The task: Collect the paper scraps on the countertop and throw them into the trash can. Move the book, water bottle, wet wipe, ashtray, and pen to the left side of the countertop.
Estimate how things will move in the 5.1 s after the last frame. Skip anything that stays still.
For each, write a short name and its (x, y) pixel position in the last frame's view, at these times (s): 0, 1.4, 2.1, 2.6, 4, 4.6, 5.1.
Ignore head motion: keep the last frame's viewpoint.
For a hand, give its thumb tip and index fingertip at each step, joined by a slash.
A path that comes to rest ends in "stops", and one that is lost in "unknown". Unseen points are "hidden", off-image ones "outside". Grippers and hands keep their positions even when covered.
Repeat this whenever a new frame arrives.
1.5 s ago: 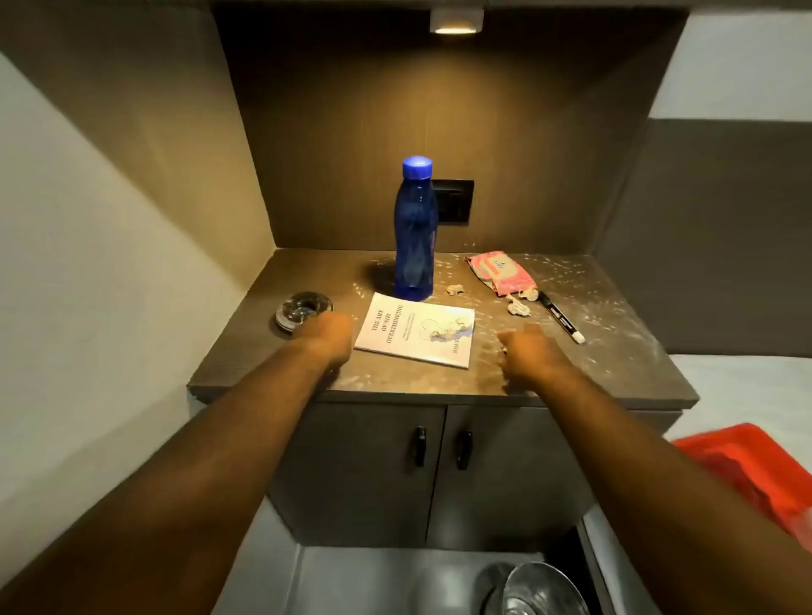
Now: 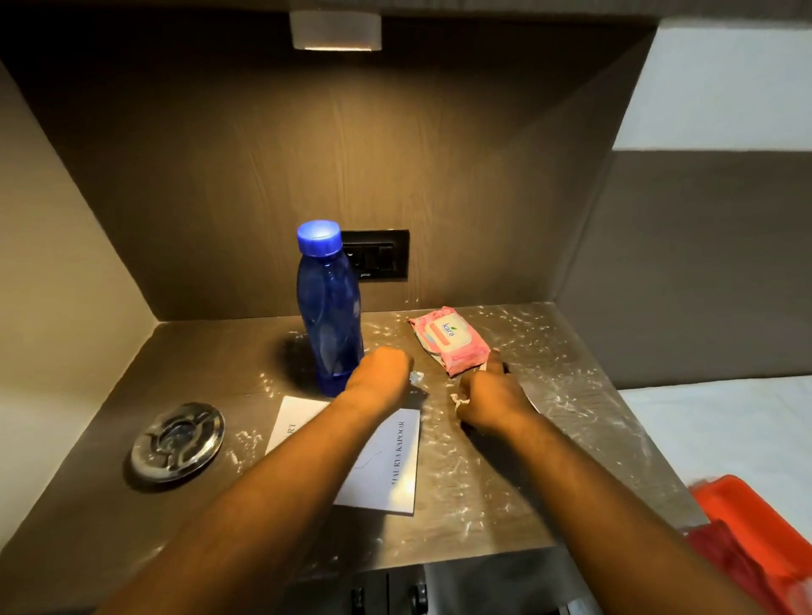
small crumpled paper scrap: (415, 378) outside outside hidden hidden hidden hidden
larger crumpled paper scrap: (459, 401) outside outside hidden hidden hidden hidden
white paperback book: (368, 457) (368, 457) (368, 457) (368, 457) (368, 457) (368, 457) (336, 457)
left hand: (418, 388)/(404, 377) outside outside outside (400, 476)/(362, 406) (269, 474)/(259, 459) (278, 439)/(272, 433)
right hand: (464, 405)/(467, 400) outside outside outside (532, 481)/(577, 412) (354, 448)/(379, 400) (365, 457)/(370, 425)

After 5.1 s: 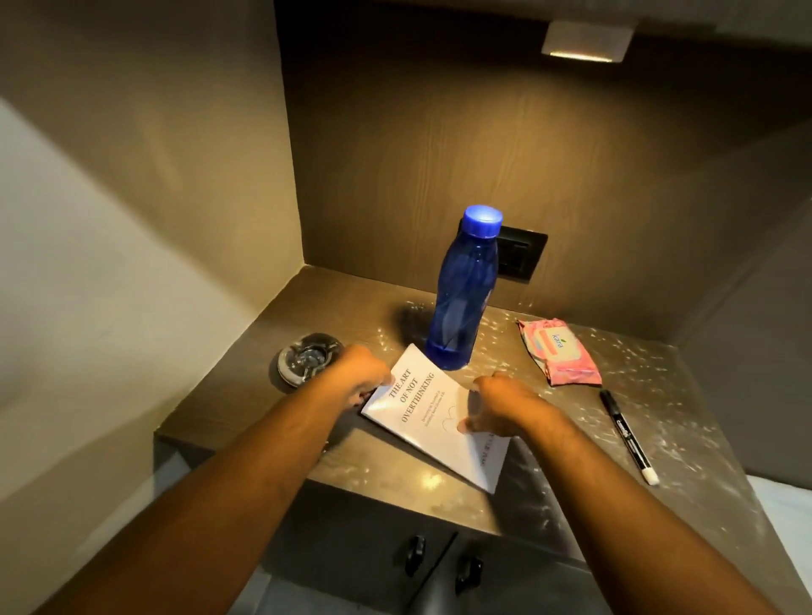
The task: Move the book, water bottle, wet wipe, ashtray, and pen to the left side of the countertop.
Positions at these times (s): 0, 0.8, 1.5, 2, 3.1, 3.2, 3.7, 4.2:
white paperback book: (438, 416) (352, 281) (301, 288) (300, 276) (321, 274) stops
blue water bottle: (463, 292) (463, 292) (463, 292) (463, 292) (465, 284) (454, 279) (264, 250) (238, 273)
left hand: (392, 384)/(385, 379) (321, 317)/(323, 319) (267, 317)/(274, 312) (300, 291)/(289, 286) (468, 348)/(451, 319) (458, 344)/(438, 314) (289, 319)/(261, 287) (245, 318)/(242, 312)
right hand: (460, 426)/(467, 402) (375, 298)/(370, 305) (328, 314)/(335, 301) (356, 295)/(360, 296) (440, 294)/(478, 261) (428, 291)/(466, 258) (236, 269)/(275, 221) (210, 291)/(244, 243)

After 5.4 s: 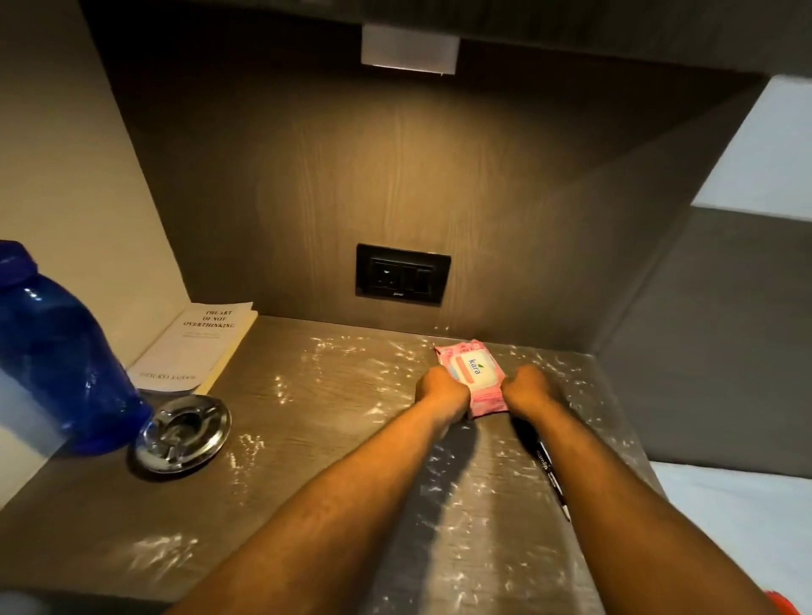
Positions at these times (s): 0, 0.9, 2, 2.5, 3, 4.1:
pink wet wipe pack: (475, 374) (236, 328) (173, 333) (156, 358) stops
round steel ashtray: (181, 432) (181, 432) (181, 432) (181, 432) (190, 428) (161, 331)
left hand: (464, 390)/(467, 380) (195, 330)/(206, 328) (143, 337)/(176, 336) (205, 382)/(213, 384) (161, 437)/(162, 433) (157, 337)/(167, 344)
right hand: (509, 381)/(513, 383) (252, 353)/(247, 351) (224, 346)/(216, 347) (223, 363)/(227, 376) (210, 415)/(225, 421) (225, 336)/(219, 340)

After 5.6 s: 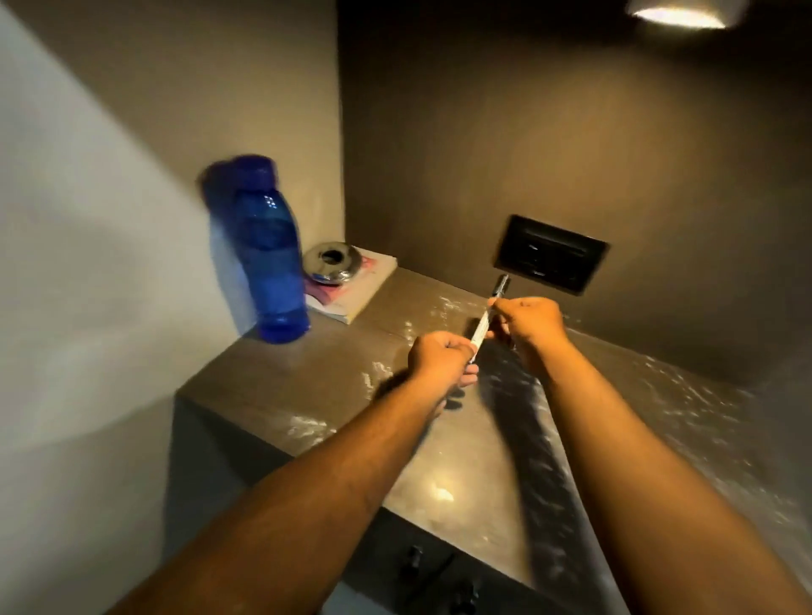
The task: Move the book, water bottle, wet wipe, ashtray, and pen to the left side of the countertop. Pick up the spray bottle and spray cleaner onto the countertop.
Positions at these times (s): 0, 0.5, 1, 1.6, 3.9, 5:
black and white marker pen: (487, 318) (351, 290) stops
left hand: (470, 349)/(475, 351) (336, 315)/(338, 304) (333, 309)/(326, 294) (531, 388)/(525, 358) outside outside/(462, 612)
right hand: (485, 307)/(492, 320) (356, 295)/(357, 300) (371, 290)/(366, 300) (609, 369)/(610, 385) outside (378, 510)/(389, 528)

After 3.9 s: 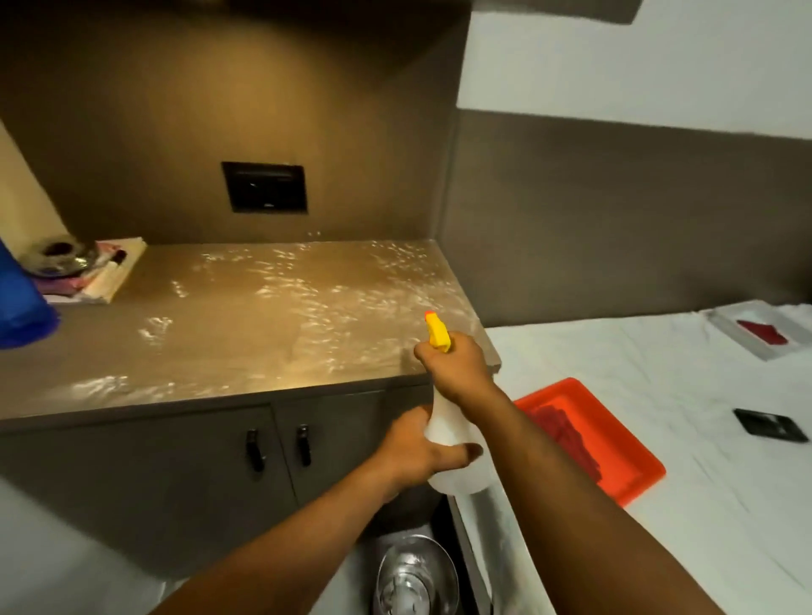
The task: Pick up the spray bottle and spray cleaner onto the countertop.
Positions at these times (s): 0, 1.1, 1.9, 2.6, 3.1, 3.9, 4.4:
spray bottle with yellow head: (452, 418) (254, 427) (299, 304) (439, 285) (441, 281) (566, 374) (677, 427)
left hand: (483, 451)/(463, 419) (283, 427)/(274, 418) (310, 314)/(289, 314) (452, 288)/(429, 290) (460, 280)/(439, 289) (569, 416)/(549, 363) (646, 427)/(638, 424)
right hand: (420, 349)/(429, 364) (177, 385)/(191, 390) (269, 259)/(272, 265) (419, 243)/(419, 255) (420, 249)/(421, 260) (565, 324)/(581, 338) (690, 409)/(699, 404)

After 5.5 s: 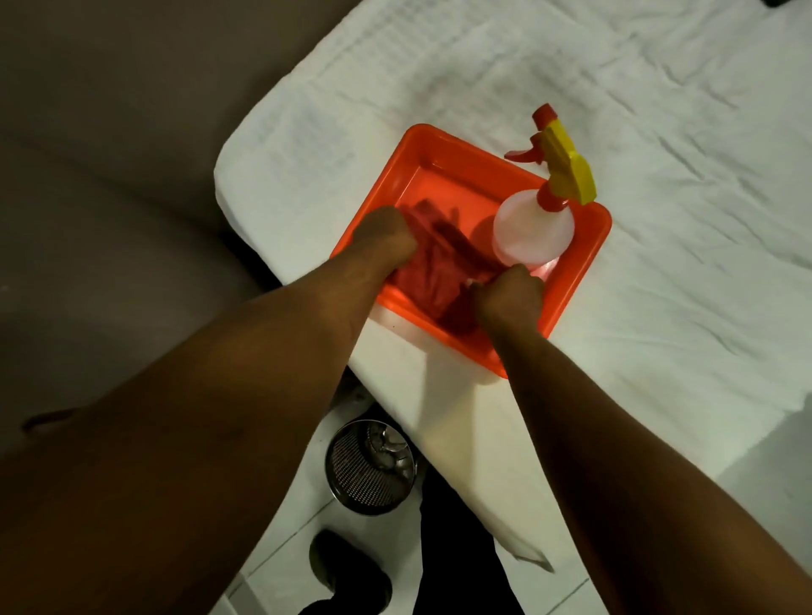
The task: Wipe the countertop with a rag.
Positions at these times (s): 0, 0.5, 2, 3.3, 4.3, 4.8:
red rag: (439, 266) (424, 256) outside outside outside outside
left hand: (409, 233)/(394, 231) (393, 238)/(381, 234) outside outside outside outside
right hand: (468, 277)/(492, 281) (458, 281)/(467, 280) outside outside outside outside

